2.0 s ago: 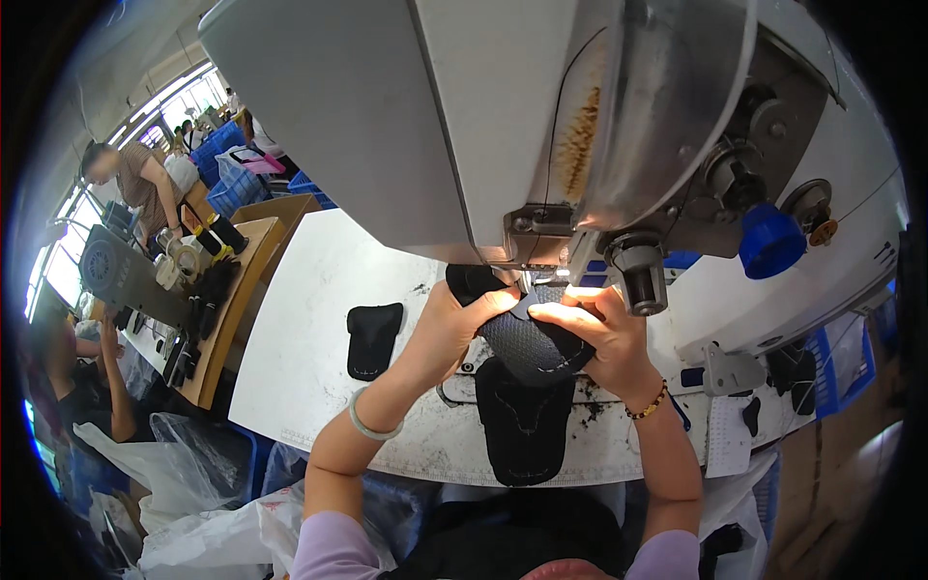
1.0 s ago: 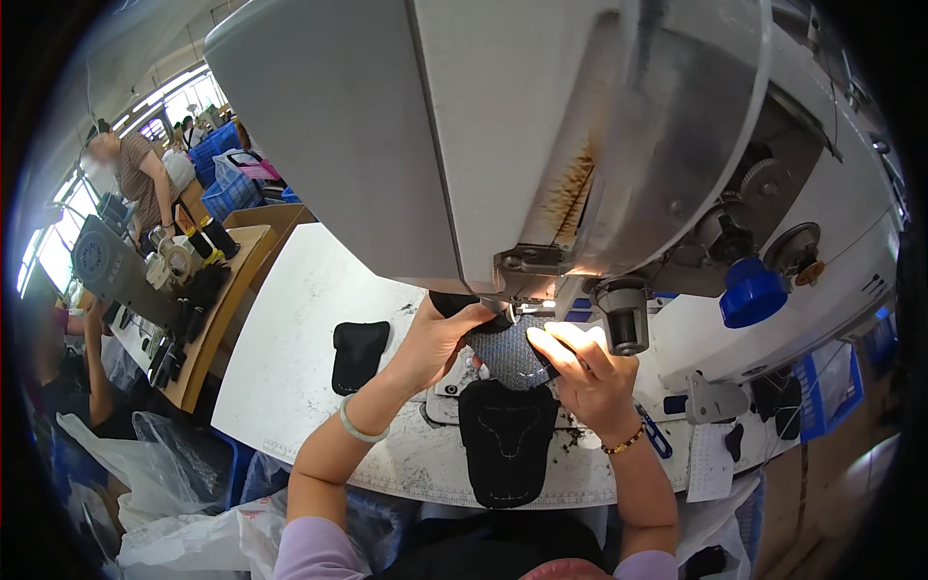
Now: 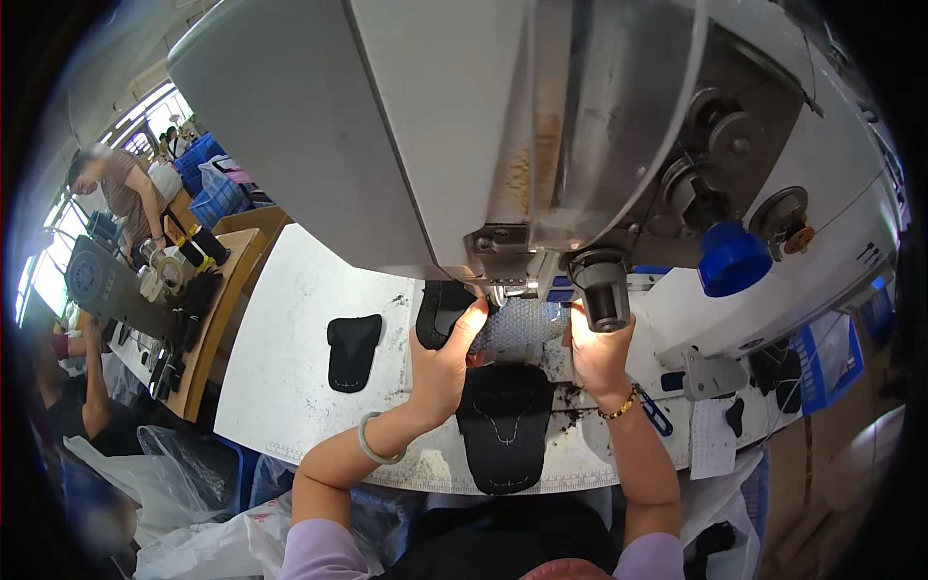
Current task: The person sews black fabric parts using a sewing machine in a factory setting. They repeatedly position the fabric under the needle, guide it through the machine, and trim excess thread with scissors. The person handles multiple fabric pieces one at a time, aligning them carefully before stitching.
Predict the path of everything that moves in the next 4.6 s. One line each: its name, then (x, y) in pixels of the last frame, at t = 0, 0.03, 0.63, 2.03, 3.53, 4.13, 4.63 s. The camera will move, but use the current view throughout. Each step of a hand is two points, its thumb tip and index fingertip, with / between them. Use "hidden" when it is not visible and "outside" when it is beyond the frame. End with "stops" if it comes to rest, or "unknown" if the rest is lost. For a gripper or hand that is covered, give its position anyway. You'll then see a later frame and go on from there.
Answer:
left hand: (478, 306)/(486, 306) (479, 308)/(486, 309) (471, 296)/(473, 279) (484, 354)/(500, 336) (476, 310)/(479, 303) (465, 331)/(487, 312) (479, 340)/(496, 320)
right hand: (565, 307)/(558, 294) (566, 304)/(558, 292) (589, 297)/(583, 281) (536, 345)/(521, 341) (521, 339)/(512, 319) (503, 352)/(503, 332) (521, 339)/(520, 327)

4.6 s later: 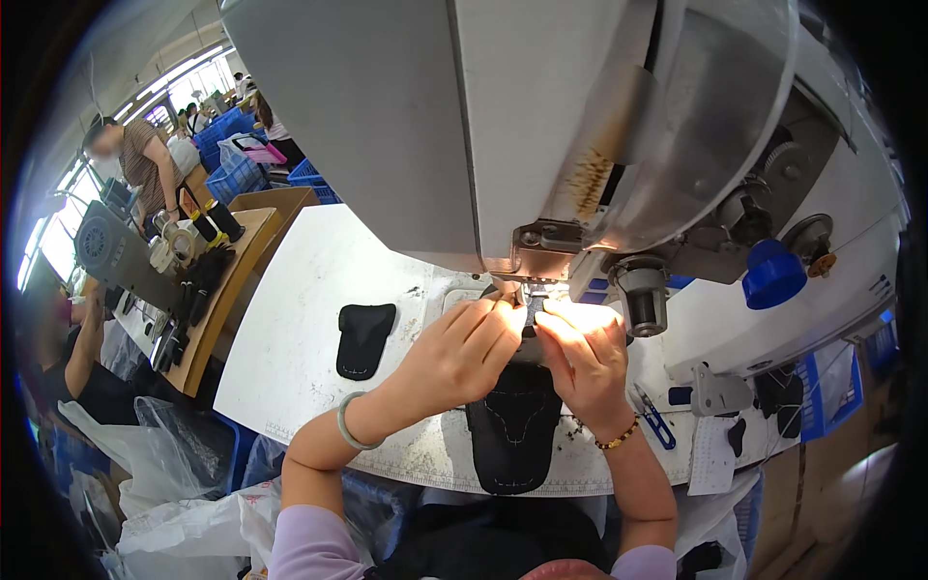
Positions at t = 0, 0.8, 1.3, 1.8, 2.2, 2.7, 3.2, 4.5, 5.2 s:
black mesh shoe tongue with patch: (528, 319) (509, 330) (529, 334) (523, 332) (519, 322) (517, 314) (520, 312) (489, 330) (523, 345)
left hand: (497, 337)/(517, 318) (477, 344)/(507, 313) (493, 358)/(513, 321) (499, 347)/(516, 313) (494, 330)/(511, 306) (482, 317)/(502, 300) (484, 319)/(498, 299) (494, 308)/(507, 291) (516, 337)/(517, 324)
right hand: (539, 339)/(539, 327) (536, 350)/(550, 337) (528, 378)/(522, 368) (547, 368)/(538, 352) (544, 349)/(535, 335) (542, 340)/(541, 324) (547, 332)/(546, 314) (530, 366)/(511, 354) (568, 351)/(562, 330)

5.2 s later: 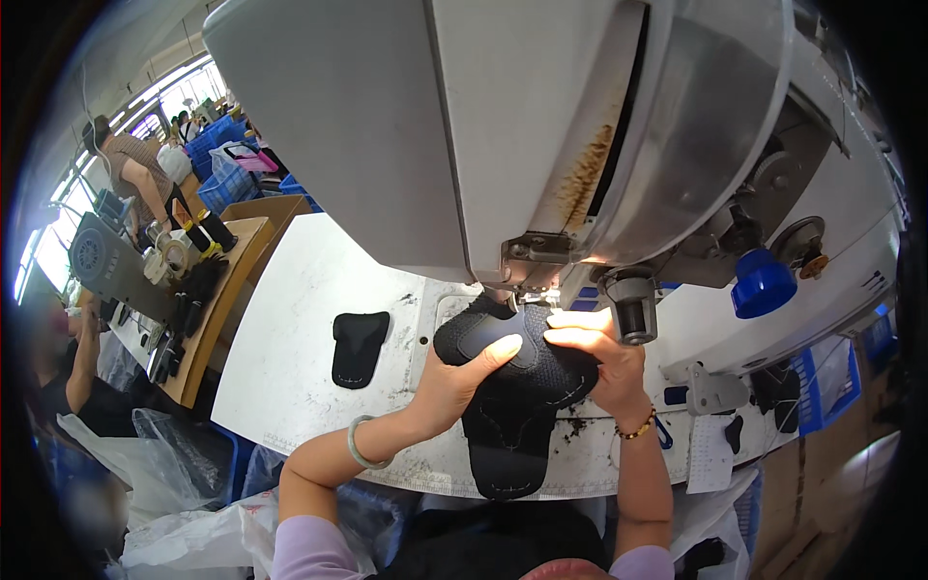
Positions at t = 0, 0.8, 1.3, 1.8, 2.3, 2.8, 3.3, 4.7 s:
black mesh shoe tongue with patch: (516, 352) (510, 342) (508, 338) (420, 293) (360, 345) stops
black mesh shoe tongue: (509, 442) (509, 442) (509, 442) (509, 442) (509, 442) (511, 435) (508, 421) (504, 394)
small black T-shaped patch: (599, 344) (599, 344) (599, 344) (599, 344) (599, 344) (594, 344) (597, 343) (511, 370)
left hand: (509, 344)/(510, 331) (496, 315)/(503, 307) (477, 303)/(493, 294) (397, 277)/(412, 278) (344, 335)/(330, 339) (498, 418)/(492, 380) (480, 387)/(473, 369) (506, 376)/(513, 365)
right hand: (562, 356)/(555, 336) (576, 349)/(548, 333) (575, 344)/(561, 333) (633, 314)/(632, 301) (657, 298)/(659, 280) (607, 349)/(612, 331) (608, 346)/(615, 330) (525, 366)/(554, 352)

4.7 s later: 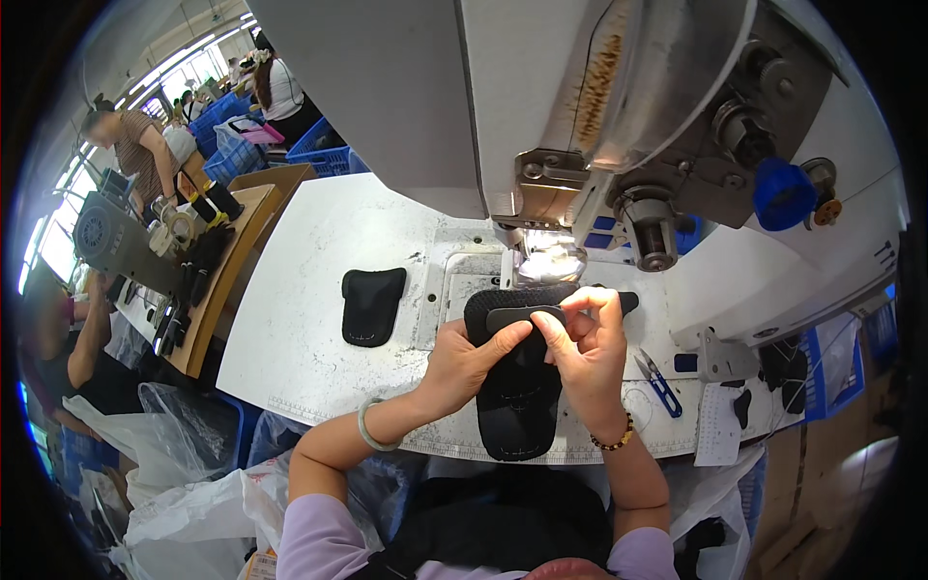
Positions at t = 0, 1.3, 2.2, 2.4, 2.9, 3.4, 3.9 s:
black mesh shoe tongue: (516, 345) (521, 293) (506, 294) (512, 289) (512, 282) stops
small black T-shaped patch: (522, 325) (490, 251) (480, 251) (483, 248) (482, 247) (477, 251) (475, 260)
left hand: (517, 330)/(525, 320) (502, 236)/(515, 238) (497, 253)/(507, 240) (503, 244)/(515, 235) (504, 241)/(515, 233) (495, 242)/(507, 238) (500, 254)/(513, 259)
right hand: (537, 319)/(567, 306) (535, 317)/(532, 270) (539, 325)/(524, 278) (550, 324)/(525, 274) (551, 307)/(529, 286) (570, 316)/(545, 286) (591, 308)/(564, 283)

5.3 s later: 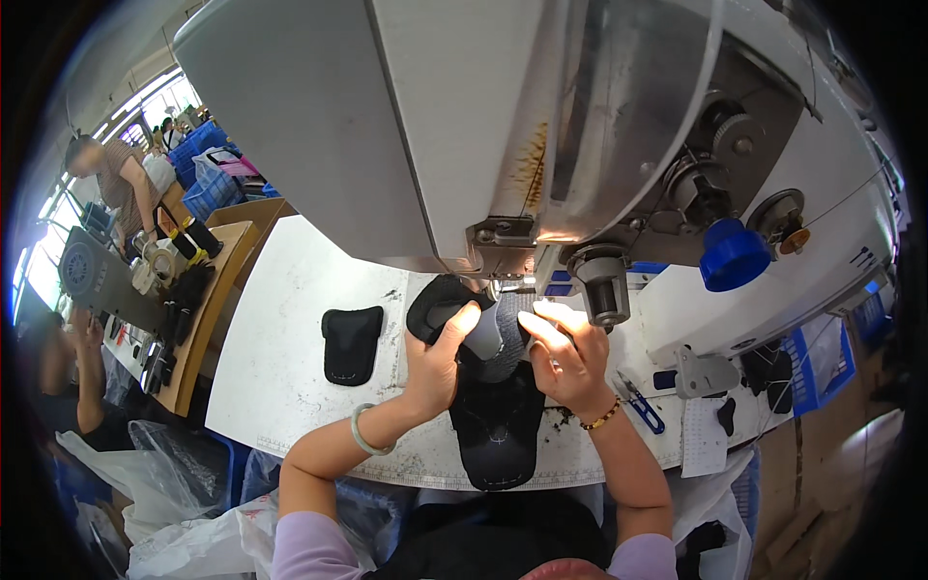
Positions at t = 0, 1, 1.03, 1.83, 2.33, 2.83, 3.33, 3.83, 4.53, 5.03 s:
black mesh shoe tongue: (478, 328) (492, 327) (491, 327) (494, 314) (488, 314) (493, 312) (494, 312) (470, 313) (494, 328) (499, 337)
small black T-shaped patch: (461, 322) (499, 332) (501, 331) (496, 315) hidden hidden hidden (456, 315) (487, 328) (495, 332)
left hand: (470, 309)/(474, 305) (478, 355)/(498, 330) (478, 358)/(498, 331) (470, 336)/(489, 314) (462, 309)/(475, 297) (465, 320)/(483, 303) (466, 328)/(483, 309) (457, 323)/(467, 283) (465, 355)/(490, 312) (464, 349)/(488, 310)
right hand: (539, 338)/(523, 323) (537, 337)/(525, 330) (539, 336)/(528, 328) (528, 342)/(513, 330) (517, 337)/(510, 318) (516, 329)/(520, 309) (514, 339)/(514, 324) (525, 320)/(520, 301) (505, 360)/(499, 347) (528, 356)/(516, 346)

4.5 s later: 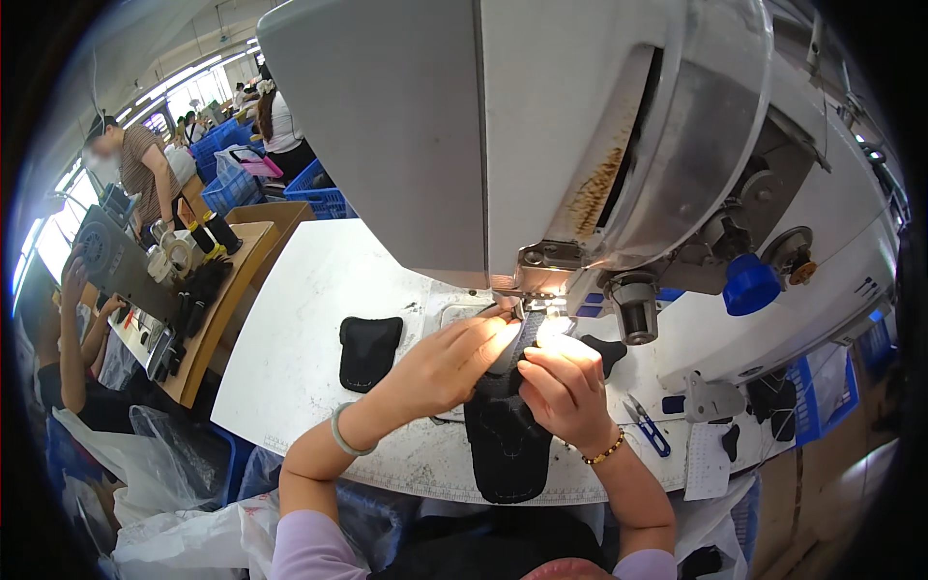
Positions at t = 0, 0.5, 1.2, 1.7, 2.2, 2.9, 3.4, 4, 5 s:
black mesh shoe tongue: (516, 345) (519, 354) (513, 336) (505, 327) (505, 326) (485, 338) (489, 351) (501, 356) (526, 361)
small black T-shaped patch: (509, 345) (517, 349) (511, 325) (505, 323) (499, 320) (480, 312) (480, 314) (487, 329) (492, 339)
left hand: (486, 370)/(514, 330) (485, 363)/(512, 328) (483, 333)/(505, 311) (479, 325)/(495, 312) (451, 313)/(465, 303) (487, 308)/(500, 300) (491, 328)/(503, 315) (493, 330)/(498, 320) (518, 340)/(516, 327)
right hand: (523, 377)/(520, 364) (546, 375)/(536, 363) (545, 354)/(539, 339) (539, 355)/(536, 336) (539, 346)/(538, 329) (542, 346)/(542, 324) (529, 372)/(515, 355) (545, 369)/(531, 356) (558, 365)/(558, 335)

